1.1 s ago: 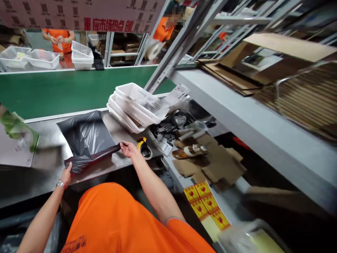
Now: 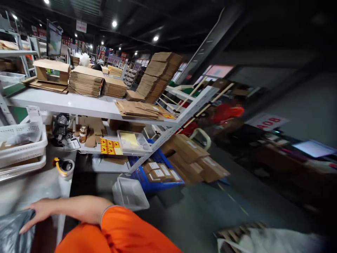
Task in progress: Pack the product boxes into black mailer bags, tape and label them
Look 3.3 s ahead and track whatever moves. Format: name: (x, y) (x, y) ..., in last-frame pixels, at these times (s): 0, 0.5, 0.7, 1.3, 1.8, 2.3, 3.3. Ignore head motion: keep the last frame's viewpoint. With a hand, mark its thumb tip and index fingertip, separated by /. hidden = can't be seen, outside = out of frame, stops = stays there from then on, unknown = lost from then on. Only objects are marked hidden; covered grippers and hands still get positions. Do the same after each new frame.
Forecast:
black plastic mailer bag parcel: (16, 232) outside outside outside outside outside outside

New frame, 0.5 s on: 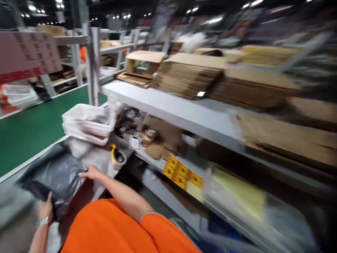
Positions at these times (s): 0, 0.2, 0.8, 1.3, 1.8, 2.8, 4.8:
black plastic mailer bag parcel: (64, 179) (59, 182) (62, 182) (65, 179) (66, 185) (64, 177) (63, 191)

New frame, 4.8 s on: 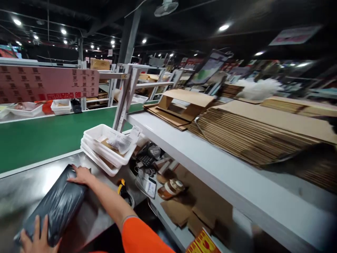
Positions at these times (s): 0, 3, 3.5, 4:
yellow tape dispenser with tape roll: (125, 194) (91, 208) (106, 199) hidden
left hand: (56, 230)/(46, 215) (60, 204)/(61, 216) (3, 223)/(3, 230) (30, 236)/(18, 214)
right hand: (67, 182)/(72, 165) (102, 217)/(94, 205) (112, 204)/(106, 192) unknown

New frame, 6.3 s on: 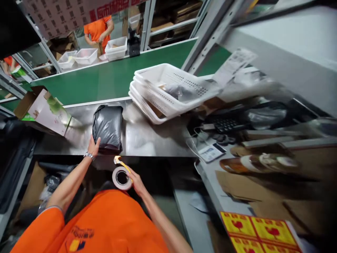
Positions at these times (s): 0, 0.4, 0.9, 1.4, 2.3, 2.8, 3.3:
black plastic mailer bag parcel: (108, 128) (122, 134) stops
yellow tape dispenser with tape roll: (122, 175) (143, 171) (115, 174) (132, 193) (131, 184) (130, 179) (132, 180)
left hand: (99, 138)/(91, 134) (125, 147)/(110, 147) (135, 149)/(114, 145) (111, 166)/(107, 167) unknown
right hand: (126, 171)/(124, 165) (149, 173)/(146, 165) (115, 174)/(116, 171) (134, 201)/(131, 186) unknown

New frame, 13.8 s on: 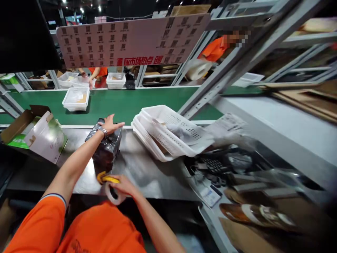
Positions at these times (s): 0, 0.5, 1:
left hand: (124, 125)/(115, 115) (94, 138)/(86, 136) (105, 141)/(96, 140)

